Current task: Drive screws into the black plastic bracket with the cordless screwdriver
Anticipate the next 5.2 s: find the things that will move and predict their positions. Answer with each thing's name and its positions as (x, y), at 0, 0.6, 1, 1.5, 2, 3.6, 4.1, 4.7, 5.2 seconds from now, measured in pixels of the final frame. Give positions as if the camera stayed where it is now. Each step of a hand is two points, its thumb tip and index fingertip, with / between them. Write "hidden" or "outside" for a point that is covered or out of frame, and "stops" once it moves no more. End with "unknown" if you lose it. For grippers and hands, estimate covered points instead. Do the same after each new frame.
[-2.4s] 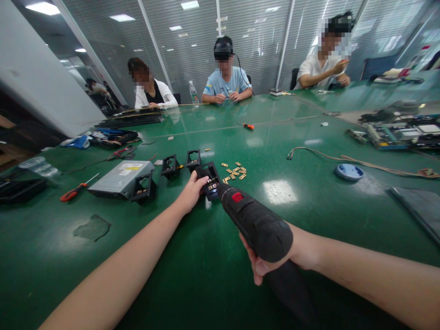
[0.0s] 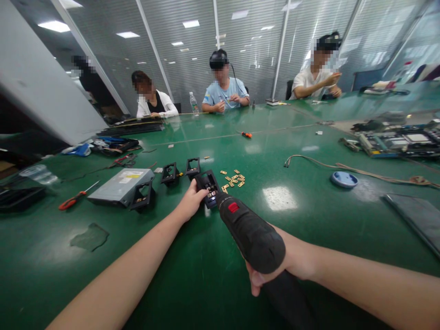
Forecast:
black cordless screwdriver: (251, 235) (251, 233) (251, 233) (251, 235) (251, 235) (252, 249) (251, 248) stops
left hand: (209, 191)/(207, 180) (209, 191)/(208, 181) (209, 191)/(208, 181) (209, 192)/(208, 181) (209, 192)/(208, 181) (210, 193)/(207, 184) (207, 195)/(207, 183) (203, 181)/(207, 179) (203, 181)/(207, 178)
right hand: (257, 299)/(251, 268) (254, 297)/(251, 270) (256, 299)/(247, 265) (256, 300)/(250, 269) (256, 302)/(247, 264) (249, 293)/(221, 256) (260, 310)/(236, 250) (258, 321)/(236, 255) (260, 322)/(250, 271)

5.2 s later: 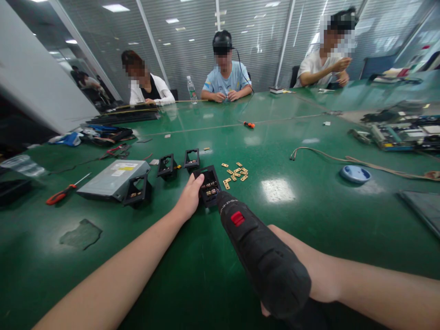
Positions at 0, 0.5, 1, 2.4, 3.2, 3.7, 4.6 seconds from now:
black cordless screwdriver: (259, 252) (258, 250) (255, 252) (268, 219) (267, 226) (267, 226) (287, 219)
black plastic bracket: (208, 185) (208, 185) (207, 184) (207, 183) (208, 183) (206, 182) (198, 180)
left hand: (203, 175)/(207, 172) (204, 177)/(207, 173) (209, 186)/(206, 176) (208, 185)/(205, 175) (208, 186)/(205, 176) (209, 185)/(205, 175) (200, 181)/(195, 172)
right hand: outside/(261, 281) outside/(265, 292) (263, 325)/(274, 286) (265, 262)/(252, 240) (260, 265)/(262, 253) (260, 266)/(260, 253) (267, 253)/(257, 237)

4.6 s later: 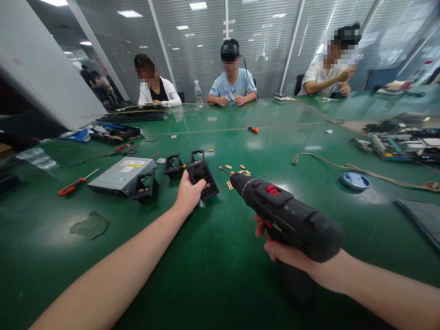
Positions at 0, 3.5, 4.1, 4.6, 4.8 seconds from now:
black cordless screwdriver: (287, 217) (277, 246) (278, 236) (274, 226) (274, 227)
black plastic bracket: (203, 180) (214, 186) (215, 187) (215, 183) (214, 182)
left hand: (205, 181)/(200, 171) (213, 176)/(214, 180) (214, 178)/(213, 180) (219, 193)/(213, 175) (219, 192)/(213, 176)
right hand: (268, 248)/(258, 233) (245, 268)/(241, 250) (253, 272)/(242, 241) (262, 264)/(259, 246) (261, 266)/(261, 245)

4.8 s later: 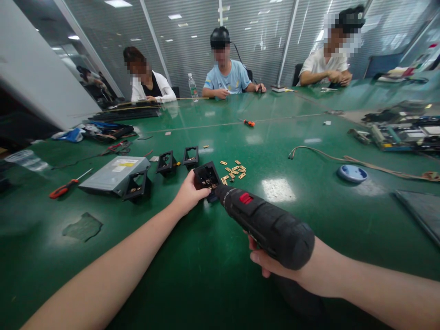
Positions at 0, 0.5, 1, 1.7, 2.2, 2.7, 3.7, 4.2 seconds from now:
right hand: (251, 266)/(252, 244) (252, 264)/(252, 247) (250, 265)/(250, 246) (257, 293)/(244, 265) (254, 286)/(251, 268) (254, 292)/(254, 271) (259, 290)/(249, 263) (261, 286)/(253, 264)

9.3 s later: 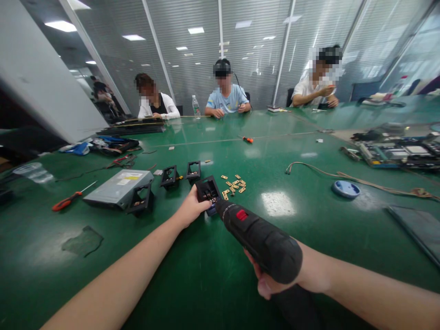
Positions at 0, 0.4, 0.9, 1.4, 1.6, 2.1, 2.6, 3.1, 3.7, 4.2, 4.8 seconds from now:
right hand: (262, 314)/(247, 279) (261, 310)/(249, 278) (263, 310)/(249, 277) (262, 308)/(255, 283) (260, 304)/(255, 283) (262, 306)/(255, 286) (263, 310)/(253, 278) (262, 309)/(250, 278) (262, 309)/(252, 282) (263, 310)/(257, 289) (262, 309)/(257, 284)

